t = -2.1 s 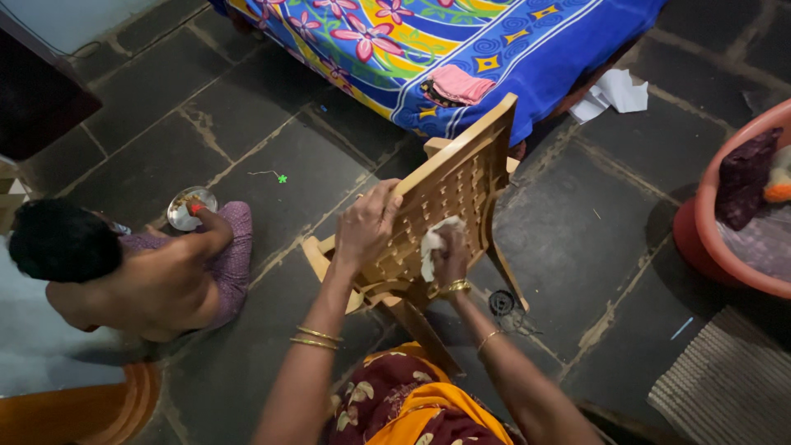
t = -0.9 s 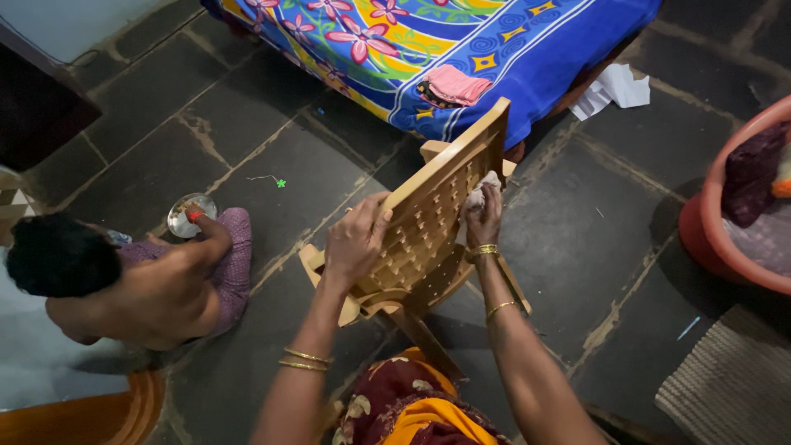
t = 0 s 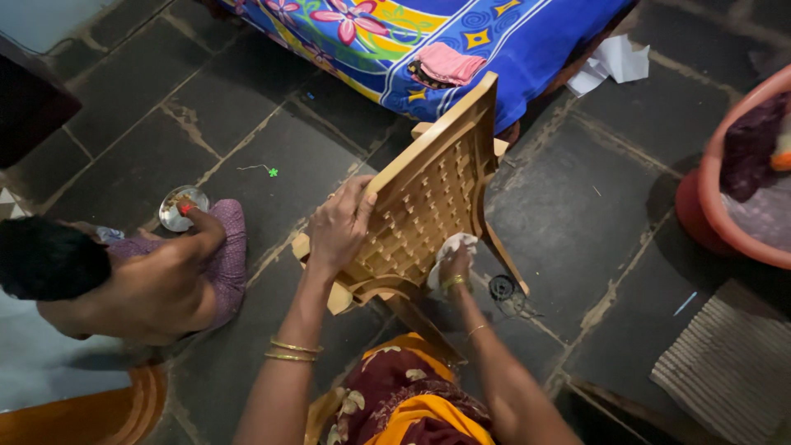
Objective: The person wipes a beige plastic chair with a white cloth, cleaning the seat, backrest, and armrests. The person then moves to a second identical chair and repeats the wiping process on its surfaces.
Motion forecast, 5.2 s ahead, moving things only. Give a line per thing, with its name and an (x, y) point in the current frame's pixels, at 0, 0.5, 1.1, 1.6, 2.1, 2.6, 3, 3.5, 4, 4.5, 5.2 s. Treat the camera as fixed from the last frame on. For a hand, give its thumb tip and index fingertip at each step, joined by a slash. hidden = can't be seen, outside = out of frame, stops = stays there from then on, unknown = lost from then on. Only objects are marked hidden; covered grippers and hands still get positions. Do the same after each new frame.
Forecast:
white cloth: (452, 253) (410, 281) (388, 283) (404, 313) (502, 334) (617, 405) outside outside outside outside outside
beige plastic chair with woven back: (414, 216) (424, 216) (442, 217) (462, 229) (468, 247) (529, 291) (542, 315) (556, 341) (580, 356) (586, 358) (580, 318)
left hand: (374, 191)/(372, 178) (373, 196)/(372, 179) (395, 191)/(393, 178) (441, 209)/(440, 186) (477, 293)/(492, 240) (577, 394)/(592, 347) outside/(619, 415) outside outside outside outside
right hand: (448, 243)/(462, 229) (407, 269)/(416, 257) (387, 279)/(403, 258) (422, 306)/(400, 284) (516, 325)/(499, 298) (656, 403)/(634, 373) outside/(664, 438) outside outside outside outside/(542, 442)

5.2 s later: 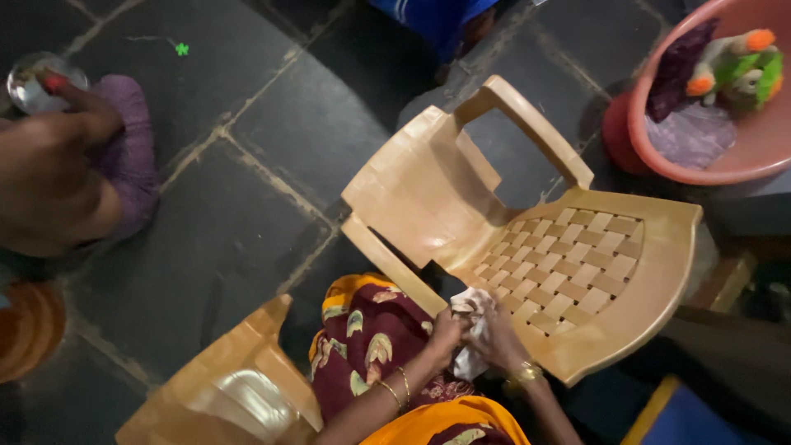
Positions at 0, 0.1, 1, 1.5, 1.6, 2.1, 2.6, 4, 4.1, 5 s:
white cloth: (471, 329) (462, 325) (454, 249) (402, 207) (399, 204) (401, 206) (400, 205) (377, 166) (382, 161) (461, 118)
beige plastic chair with woven back: (497, 241) (497, 241) (497, 241) (497, 241) (497, 241) (497, 241) (497, 241) (475, 182) stops
left hand: (471, 323)/(474, 310) (467, 317)/(471, 307) (397, 242)/(421, 246) (382, 239)/(409, 238) (381, 233)/(401, 233) (371, 218)/(388, 214) (372, 220)/(390, 212) (374, 200)/(368, 199) stops
right hand: (469, 333)/(477, 288) (459, 334)/(461, 289) (442, 259)/(429, 235) (385, 226)/(372, 197) (379, 222)/(367, 195) (373, 209)/(378, 201) (374, 205)/(382, 204) (369, 196)/(360, 176) (371, 189)/(365, 167) (439, 127)/(455, 103)

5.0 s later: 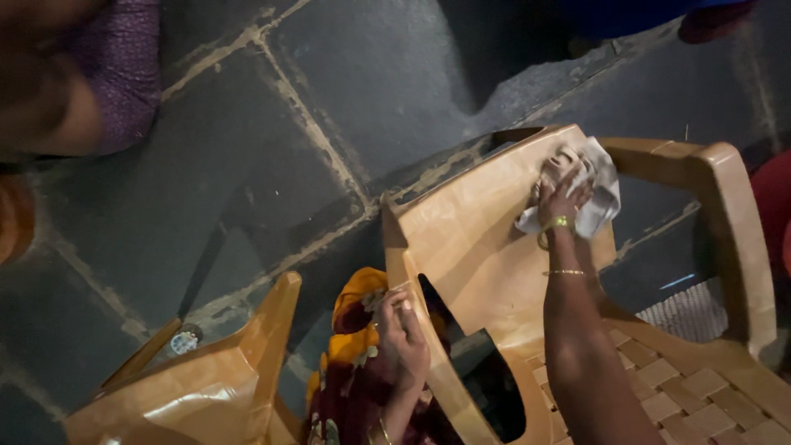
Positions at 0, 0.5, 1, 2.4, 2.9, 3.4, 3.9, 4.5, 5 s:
white cloth: (577, 185) (528, 294) (481, 264) (598, 194) (586, 272) (556, 312) (481, 329) (444, 303) (485, 367)
beige plastic chair with woven back: (575, 324) (568, 321) (564, 327) (575, 329) (573, 328) (571, 326) (568, 331) (572, 342) (522, 314)
left hand: (406, 304)/(406, 295) (401, 301)/(401, 291) (406, 299)/(406, 290) (411, 308)/(414, 297) (403, 303)/(405, 293) (403, 304)/(404, 295) (404, 303)/(403, 292) (396, 297)/(393, 293) (382, 320)/(364, 295)
right hand: (542, 182)/(581, 162) (490, 279)/(531, 267) (441, 267)/(472, 246) (552, 202)/(590, 177) (541, 280)/(562, 278) (515, 323)/(553, 298) (440, 349)/(464, 314) (433, 312)/(427, 299) (510, 375)/(496, 363)

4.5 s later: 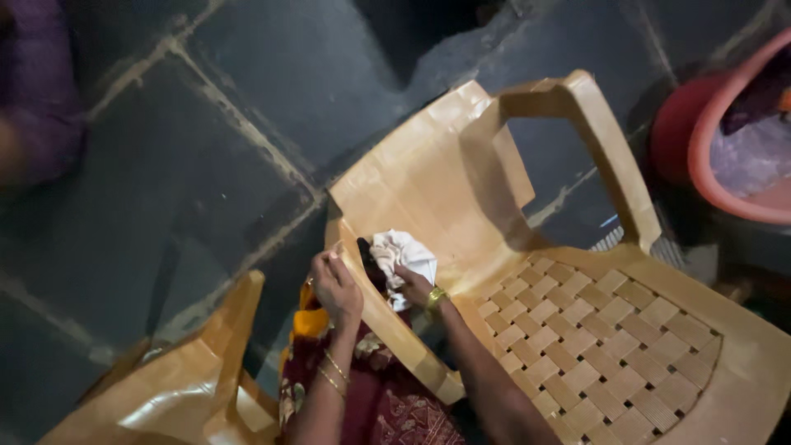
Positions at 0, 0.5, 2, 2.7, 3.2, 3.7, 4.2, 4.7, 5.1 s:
white cloth: (403, 262) (427, 301) (318, 288) (274, 188) (174, 31) outside outside outside outside
beige plastic chair with woven back: (509, 266) (493, 263) (493, 263) (493, 263) (493, 263) (493, 263) hidden hidden hidden
left hand: (334, 256)/(334, 254) (331, 281)/(311, 263) (240, 222)/(247, 198) (190, 138)/(225, 115) outside outside outside outside outside
right hand: (392, 272)/(388, 262) (449, 302)/(437, 296) (373, 298)/(361, 287) (355, 212)/(352, 198) (267, 115)/(291, 85) outside outside outside outside

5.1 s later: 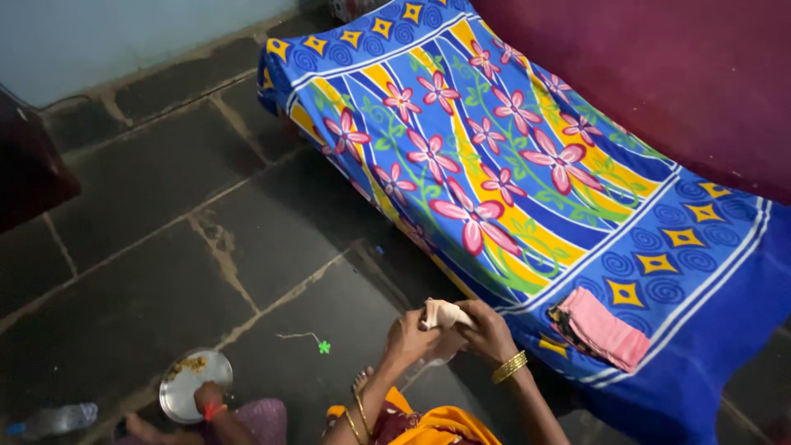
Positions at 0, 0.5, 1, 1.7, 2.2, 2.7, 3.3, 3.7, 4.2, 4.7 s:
white cloth: (445, 324) (431, 275) (433, 213) (448, 178) (415, 135) (392, 118) (420, 136) (450, 161) (480, 183) (499, 218)
left hand: (440, 330)/(435, 313) (422, 274)/(418, 264) (425, 207)/(418, 204) (436, 176)/(430, 170) (403, 125)/(398, 120) (387, 113)/(399, 104) (416, 119)/(428, 114) (435, 147)/(451, 135) (466, 163)/(472, 164) (489, 185)/(501, 188)
right hand: (459, 328)/(456, 308) (447, 278)/(446, 263) (459, 218)/(460, 206) (471, 181)/(472, 165) (439, 148)/(443, 134) (405, 130)/(413, 117) (412, 156)/(441, 138) (458, 168)/(472, 161) (491, 192)/(508, 188) (506, 235)/(526, 234)

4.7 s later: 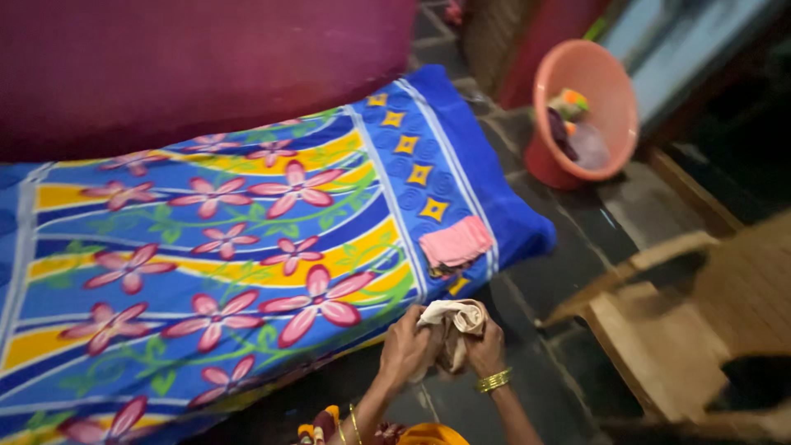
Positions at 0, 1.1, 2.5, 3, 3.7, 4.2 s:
white cloth: (451, 328) (538, 304) (752, 433) outside outside outside
left hand: (427, 326)/(428, 312) (537, 308)/(550, 269) (743, 432)/(708, 416) (788, 416)/(743, 398) outside/(789, 363) (755, 353)/(738, 349)
right hand: (460, 325)/(466, 307) (542, 310)/(552, 299) outside outside outside outside

